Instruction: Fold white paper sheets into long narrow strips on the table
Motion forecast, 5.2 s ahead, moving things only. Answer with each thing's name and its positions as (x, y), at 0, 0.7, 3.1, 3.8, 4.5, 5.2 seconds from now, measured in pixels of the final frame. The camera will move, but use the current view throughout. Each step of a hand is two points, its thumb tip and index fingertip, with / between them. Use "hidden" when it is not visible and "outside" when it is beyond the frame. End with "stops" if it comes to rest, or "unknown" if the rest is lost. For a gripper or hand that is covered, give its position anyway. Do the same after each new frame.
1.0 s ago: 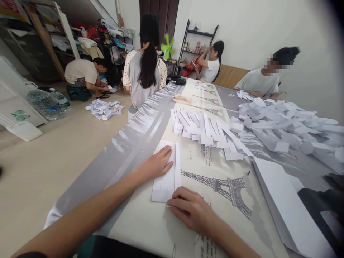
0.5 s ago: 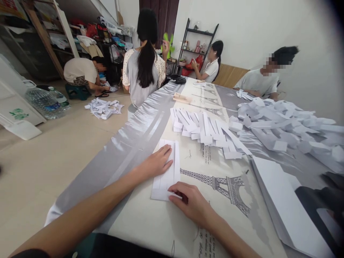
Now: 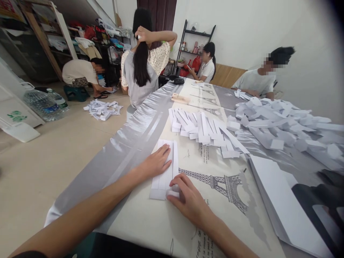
folded white paper strip: (172, 172) (173, 167) (172, 166) (178, 158) (179, 154) (201, 142)
folded white paper strip: (160, 174) (161, 166) (160, 166) (161, 162) stops
left hand: (171, 160)/(173, 150) (172, 195)/(174, 185) (171, 190)/(173, 182) (176, 178)/(178, 174) (179, 175)/(181, 176) (178, 174)/(172, 182)
right hand: (173, 196)/(172, 189) (175, 193)/(179, 192) unknown

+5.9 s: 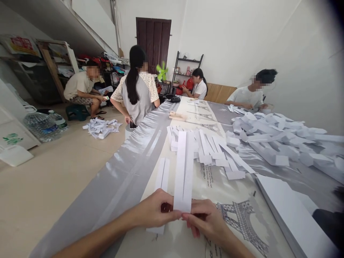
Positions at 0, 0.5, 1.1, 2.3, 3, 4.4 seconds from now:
folded white paper strip: (184, 173) (178, 165) (163, 187) (174, 177) (236, 153) (235, 157)
folded white paper strip: (161, 188) (161, 188) (161, 188) (161, 188) (163, 193) (173, 194)
left hand: (183, 216)/(174, 222) (183, 204)/(170, 212) (168, 172)/(166, 181) (150, 159)/(149, 162) (166, 184)/(170, 177) (175, 194)/(177, 182)
right hand: (184, 213)/(189, 229) (188, 200)/(187, 209) (186, 206)/(186, 218) (210, 187)/(208, 195) (257, 172)/(251, 173) (222, 182)/(215, 174)

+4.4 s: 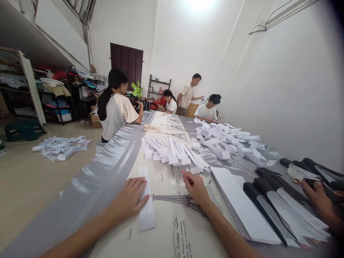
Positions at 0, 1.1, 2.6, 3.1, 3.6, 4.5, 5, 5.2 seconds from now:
white paper sheet: hidden (231, 192) hidden (173, 217) (168, 215) (167, 217) stops
left hand: (147, 195)/(149, 185) (142, 192)/(148, 183) (143, 191)/(149, 183) (149, 204)/(159, 193) (149, 204)/(158, 196) (148, 201)/(152, 198) stops
right hand: (184, 175)/(180, 172) (221, 178)/(220, 181) unknown

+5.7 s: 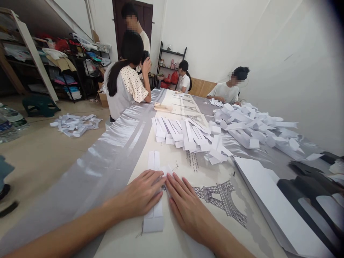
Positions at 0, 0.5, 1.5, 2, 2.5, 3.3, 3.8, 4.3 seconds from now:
white paper sheet: (183, 215) (187, 217) (187, 220) (192, 225) (188, 223) (174, 211) stops
left hand: (162, 193)/(168, 183) (163, 193)/(169, 181) (163, 193)/(175, 178) (170, 191)/(177, 175) (172, 195)/(177, 175) (160, 185)/(162, 164) (160, 186)/(164, 167) (164, 188)/(165, 168)
right hand: (173, 200)/(163, 180) (177, 195)/(170, 180) (178, 198)/(169, 182) (179, 198)/(171, 183) (179, 197)/(170, 185) (176, 209)/(165, 191) (178, 208)/(164, 191) (179, 209)/(163, 191)

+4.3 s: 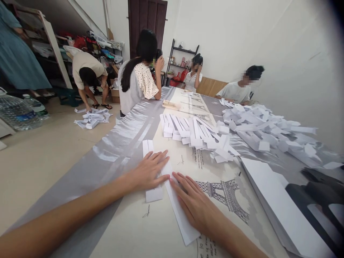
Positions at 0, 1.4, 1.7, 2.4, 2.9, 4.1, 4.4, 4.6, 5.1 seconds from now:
folded white paper strip: (151, 170) (151, 170) (151, 170) (151, 170) (149, 183) (137, 196) stops
white paper sheet: (179, 199) (175, 195) (175, 195) (180, 187) (183, 193) (182, 201) (181, 191) (182, 182) (195, 165)
left hand: (170, 177)/(171, 160) (167, 178)/(169, 160) (167, 178)/(169, 160) (167, 176)/(170, 170) (170, 182)/(172, 178) (173, 189)/(170, 194) (167, 176)/(163, 182) (165, 169)/(160, 175) (152, 147)/(151, 150)

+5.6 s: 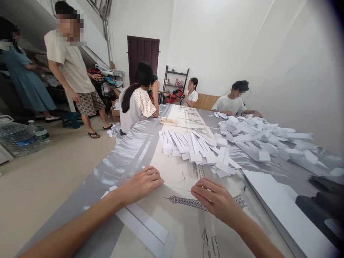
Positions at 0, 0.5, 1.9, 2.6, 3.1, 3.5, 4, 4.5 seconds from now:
white paper sheet: (183, 190) (184, 179) (187, 197) (188, 207) (189, 209) (191, 213) (191, 220) (190, 220)
left hand: (160, 181)/(163, 186) (154, 173)/(151, 178) (184, 208)/(179, 220) (172, 201)/(175, 191) (173, 201)/(177, 192) (174, 206)/(178, 194) (173, 203)/(176, 201) (171, 197)/(176, 179)
right hand: (196, 191)/(191, 197) (212, 178)/(209, 181) (191, 184)/(187, 176) (188, 195)/(181, 188) (188, 196)/(180, 190) (185, 194)/(176, 190) (180, 202)/(172, 185) (180, 205)/(171, 186)

